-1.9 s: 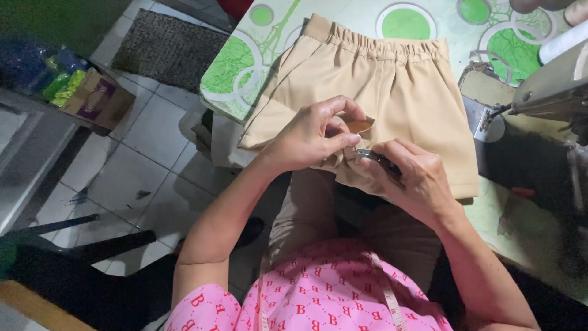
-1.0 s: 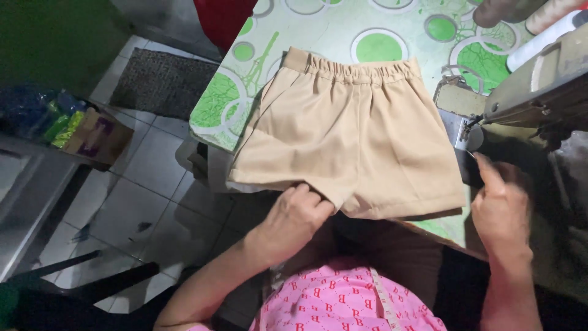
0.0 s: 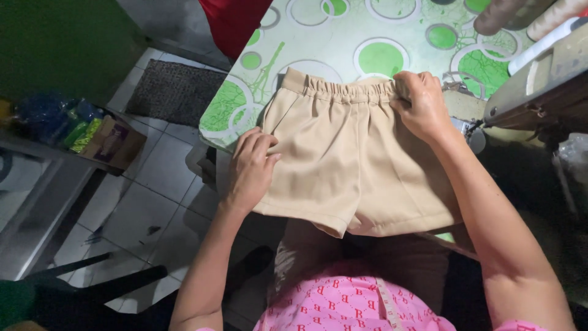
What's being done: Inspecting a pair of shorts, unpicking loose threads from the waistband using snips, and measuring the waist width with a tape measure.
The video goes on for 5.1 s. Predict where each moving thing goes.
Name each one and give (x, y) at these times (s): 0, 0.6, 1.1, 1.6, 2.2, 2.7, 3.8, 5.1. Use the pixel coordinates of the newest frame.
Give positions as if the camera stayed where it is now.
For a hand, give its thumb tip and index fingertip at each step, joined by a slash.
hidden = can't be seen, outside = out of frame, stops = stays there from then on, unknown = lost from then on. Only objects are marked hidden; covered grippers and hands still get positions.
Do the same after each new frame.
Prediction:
beige shorts: (354, 152) (344, 173) (354, 196) (354, 204) (371, 194) (354, 215) (350, 231) (294, 240)
left hand: (281, 157)/(276, 144) (290, 139)/(292, 116) (341, 169)/(330, 157) (322, 165)/(314, 170) (353, 170)/(355, 155) (346, 208)/(360, 201) (357, 215)/(357, 211) (318, 245)/(316, 238)
right hand: (393, 105)/(398, 76) (390, 122)/(392, 106) (408, 167)/(408, 164) (427, 164)/(420, 170) (420, 182)/(414, 179) (377, 213)/(376, 199) (388, 213)/(397, 210) (356, 234)/(383, 229)

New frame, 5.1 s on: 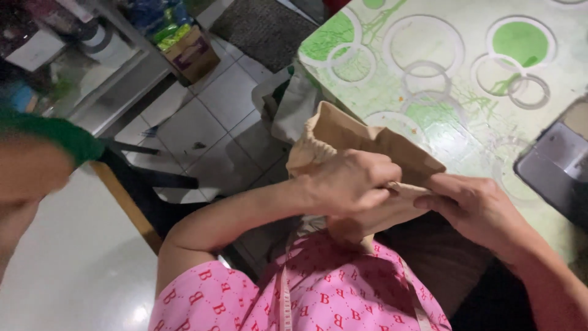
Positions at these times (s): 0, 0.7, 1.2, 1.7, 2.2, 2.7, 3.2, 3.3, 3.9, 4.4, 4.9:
beige shorts: (363, 179) (394, 207) (410, 233) (435, 219) (433, 224) (429, 221) (428, 217) (428, 217) (428, 226) (419, 223) (414, 222)
left hand: (385, 192)/(385, 186) (413, 216)/(409, 213) (432, 253)/(436, 244) (449, 274)/(435, 259) (422, 277)/(417, 270) (436, 276)/(441, 272) (453, 281)/(455, 270) (450, 283)/(451, 271) (434, 275)/(433, 268) (433, 261)/(428, 261) (420, 260)/(424, 257)
right hand: (420, 202)/(454, 207) (440, 226)/(439, 224) (454, 262)/(479, 260) (471, 266)/(475, 268) (476, 278)/(476, 287) (465, 277)/(466, 287) (458, 282)/(456, 281) (461, 283)/(458, 281) (446, 279)/(447, 273) (443, 264)/(440, 262) (451, 263)/(443, 261)

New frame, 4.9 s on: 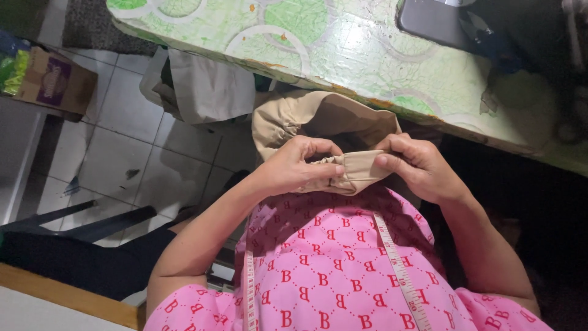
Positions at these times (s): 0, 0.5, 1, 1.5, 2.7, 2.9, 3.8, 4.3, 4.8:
beige shorts: (326, 136) (326, 138) (325, 137) (326, 138) (325, 148) (324, 144) (147, 78) outside outside
left hand: (345, 171)/(348, 166) (342, 177)/(345, 174) (336, 175)/(338, 173) (339, 174)/(342, 175) (310, 165)/(304, 167) (309, 166)/(310, 163) outside outside (293, 13)/outside
right hand: (378, 157)/(372, 158) (378, 159)/(373, 160) (376, 161)/(372, 160) (377, 160)/(373, 159) (387, 160)/(383, 164) (381, 157)/(377, 154) (246, 71)/(236, 52) outside (333, 62)/(326, 4)

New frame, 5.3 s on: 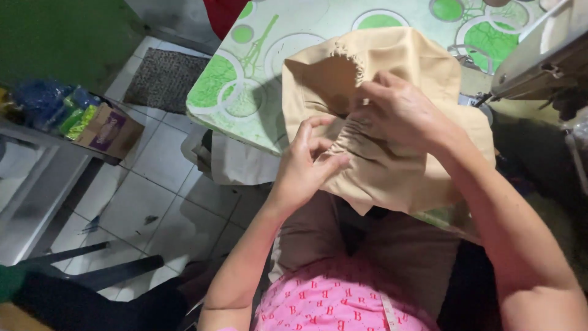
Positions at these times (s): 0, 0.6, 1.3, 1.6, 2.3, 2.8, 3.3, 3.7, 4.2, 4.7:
beige shorts: (386, 129) (383, 122) (385, 128) (387, 128) (359, 183) (375, 210) (368, 195) (372, 193) (373, 191) (369, 189)
left hand: (345, 159)/(331, 122) (349, 171)/(338, 142) (350, 171)/(349, 166) (348, 166)/(343, 167) (307, 139)/(305, 134) (329, 137)/(316, 136) (342, 122)/(333, 122) (340, 125)/(335, 120) (387, 196)/(397, 159) (382, 209)/(382, 159)
right hand: (360, 115)/(359, 105) (381, 86)/(393, 87) (361, 111)/(371, 103) (382, 103)/(357, 91) (402, 127)/(408, 107) (478, 167)/(467, 163) (459, 162)/(455, 163) (459, 166)/(457, 166) (460, 169)/(457, 165) (433, 213)/(427, 196)

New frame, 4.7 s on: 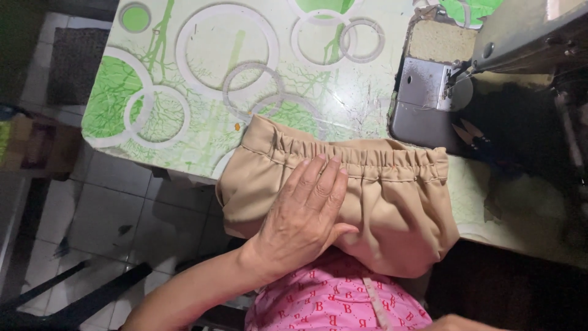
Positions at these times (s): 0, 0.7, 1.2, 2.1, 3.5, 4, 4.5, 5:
white and pink tape measure: (376, 302) (411, 242) (377, 252) (365, 225) (371, 165) (368, 169) (370, 177) (359, 181)
left hand: (354, 227)/(346, 174) (328, 225)/(327, 219) (331, 226)/(326, 218) (321, 206)/(339, 201) (344, 206)/(325, 172) (342, 205)/(327, 173) (355, 213)/(344, 171) (359, 210)/(355, 172)
right hand: (413, 257)/(404, 228) (488, 295)/(525, 299) (505, 275)/(477, 253) (379, 237)/(374, 233) (390, 176)/(391, 171) (384, 178)/(386, 170) (410, 180)/(409, 179) (413, 182)/(418, 187)

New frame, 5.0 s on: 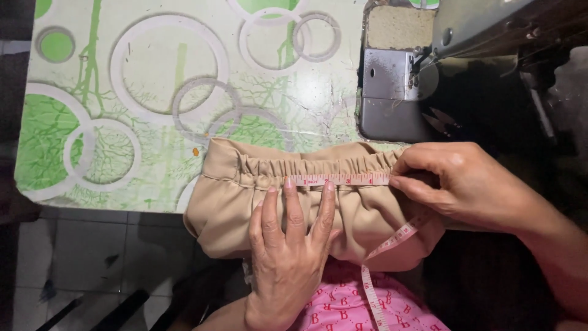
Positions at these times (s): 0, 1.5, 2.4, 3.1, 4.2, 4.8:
white and pink tape measure: (342, 179) (334, 178) (335, 177) (338, 178) (296, 189) (297, 192)
left hand: (341, 226)/(331, 186) (343, 226)/(327, 186) (343, 228)/(326, 186) (343, 228)/(328, 186) (316, 236)/(275, 200) (313, 240)/(268, 201)
right hand: (393, 184)/(399, 188) (379, 174)/(400, 177) (382, 174)/(402, 178) (388, 176)/(401, 176) (351, 196)/(362, 197) (347, 200)/(363, 203)

